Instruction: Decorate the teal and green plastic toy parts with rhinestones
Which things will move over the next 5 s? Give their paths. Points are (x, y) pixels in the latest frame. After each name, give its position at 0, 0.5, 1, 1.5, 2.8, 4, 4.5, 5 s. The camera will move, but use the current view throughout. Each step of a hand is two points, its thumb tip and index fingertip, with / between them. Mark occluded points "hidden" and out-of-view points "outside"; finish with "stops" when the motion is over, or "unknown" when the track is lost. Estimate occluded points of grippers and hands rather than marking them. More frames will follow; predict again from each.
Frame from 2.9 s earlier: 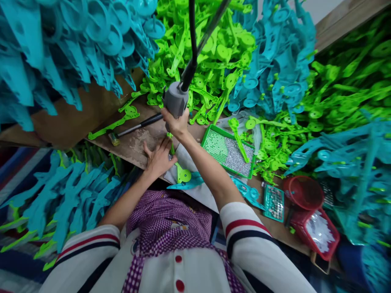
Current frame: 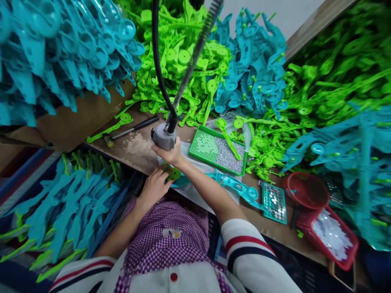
gray electric screwdriver: (164, 138) (234, 127) (232, 129) (232, 157) (241, 150) (230, 64) stops
long teal plastic toy body: (217, 179) (213, 181) (213, 180) (220, 181) (206, 180) (208, 183) (206, 179) (200, 177)
green plastic toy arm with disc: (169, 168) (168, 159) (165, 159) (164, 159) (161, 157) (156, 157) (152, 150) (148, 148)
left hand: (172, 177)/(174, 173) (177, 169)/(176, 168) (177, 166)/(173, 168) (177, 167)/(174, 168) (172, 167)/(171, 167) (171, 164)/(165, 164) (165, 177)/(169, 161) (162, 174)/(164, 160)
right hand: (144, 145)/(159, 148) (221, 122)/(215, 125) (219, 127)/(213, 130) (218, 162)/(199, 152) (216, 153)/(207, 149) (223, 177)/(223, 165) (224, 175)/(222, 167) (228, 184)/(224, 183)

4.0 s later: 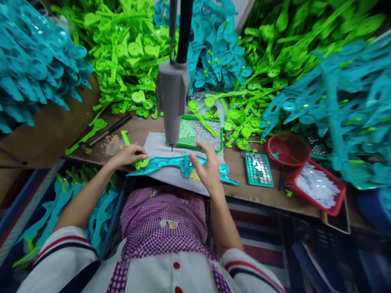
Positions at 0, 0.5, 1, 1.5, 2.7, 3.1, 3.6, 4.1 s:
long teal plastic toy body: (185, 164) (182, 160) (177, 160) (177, 161) (183, 160) (181, 159) stops
green plastic toy arm with disc: (133, 151) (128, 146) (124, 144) (125, 145) (129, 146) stops
left hand: (148, 154)/(145, 156) (148, 168)/(149, 153) (143, 166)/(144, 153) (144, 166)/(145, 154) (191, 154)/(194, 153) (186, 154)/(175, 154) (179, 153)/(177, 154) (174, 160)/(173, 161)
right hand: (187, 151)/(189, 142) (199, 153)/(197, 146) (204, 159)/(203, 160) (184, 156)/(185, 159) (204, 163)/(202, 162) (242, 146)/(238, 145) (272, 144)/(267, 139) (246, 130)/(240, 130)

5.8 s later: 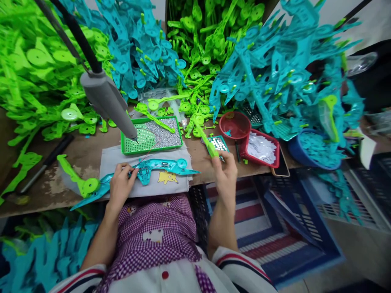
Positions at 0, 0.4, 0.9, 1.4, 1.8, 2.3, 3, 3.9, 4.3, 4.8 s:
long teal plastic toy body: (144, 170) (143, 170) (143, 171) (143, 172) (143, 172) (140, 174) (137, 178) (137, 172) (133, 174) (134, 174)
green plastic toy arm with disc: (76, 178) (75, 178) (76, 177) (77, 180) (76, 181) (72, 180) (69, 181) stops
green plastic toy arm with disc: (207, 143) (194, 134) (198, 145) (186, 151) (186, 150) (188, 153) (188, 157) (183, 156) (172, 168) (184, 155)
left hand: (136, 169)/(135, 172) (136, 169)/(134, 172) (136, 169)/(134, 172) (137, 172)/(134, 175) (138, 172)/(136, 175) (135, 175)/(134, 177) (131, 178)/(131, 180) (134, 183)/(138, 181) (133, 184)/(140, 183) (135, 184)/(133, 171)
right hand: (213, 157)/(211, 154) (199, 146)/(197, 144) (205, 158)/(203, 154) (182, 169)/(183, 156) (181, 167)/(178, 155) (180, 172)/(176, 160) (180, 176)/(176, 166) (142, 165)/(147, 148) (178, 121)/(165, 119) (199, 143)/(191, 145)

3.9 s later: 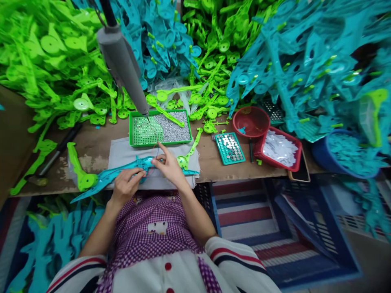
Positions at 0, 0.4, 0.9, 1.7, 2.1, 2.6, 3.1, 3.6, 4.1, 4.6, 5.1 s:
green plastic toy arm with disc: (191, 151) (179, 162) (192, 150) (203, 157) (205, 155) (204, 155) (205, 155) (206, 154) (206, 153) (200, 155) (198, 155)
left hand: (140, 175)/(145, 173) (139, 177)/(146, 175) (141, 176)/(139, 163) (199, 156)/(200, 160) (194, 164)/(195, 167) (195, 170)/(197, 169) (194, 169)/(196, 170) (195, 168)/(195, 170) (198, 167)/(197, 168) (199, 156)/(200, 147) (195, 165)/(201, 147)
right hand: (149, 158)/(154, 141) (188, 113)/(175, 111) (209, 138)/(200, 140) (203, 164)/(200, 156) (204, 167)/(199, 162) (198, 170)/(198, 163) (200, 169)/(197, 165) (200, 169)/(197, 168) (200, 168)/(198, 168) (210, 149)/(207, 150) (207, 148)/(204, 149)

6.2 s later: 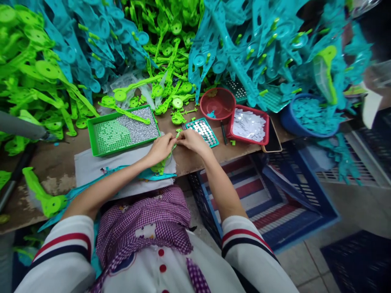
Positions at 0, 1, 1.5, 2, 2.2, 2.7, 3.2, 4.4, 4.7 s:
green plastic toy arm with disc: (169, 155) (168, 154) (169, 153) (170, 152) (169, 153) (169, 152) (169, 153) (174, 146) (170, 151)
left hand: (175, 140)/(175, 143) (165, 139)/(170, 140) (174, 137)/(174, 139) (173, 137)/(171, 143) (173, 136)/(171, 142) (173, 138)/(172, 141) (173, 140)/(173, 143) (175, 148)/(176, 151) (167, 152)/(170, 152)

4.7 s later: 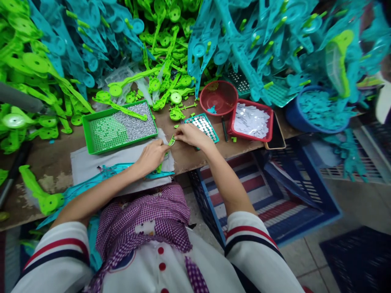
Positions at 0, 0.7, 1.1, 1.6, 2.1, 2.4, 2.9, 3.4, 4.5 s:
left hand: (165, 149)/(168, 149) (160, 149)/(161, 148) (164, 143)/(166, 147) (158, 147)/(162, 144) (163, 151)/(164, 151) (159, 149)/(163, 150) (163, 154)/(164, 153) (165, 154)/(162, 153) (166, 151)/(165, 152)

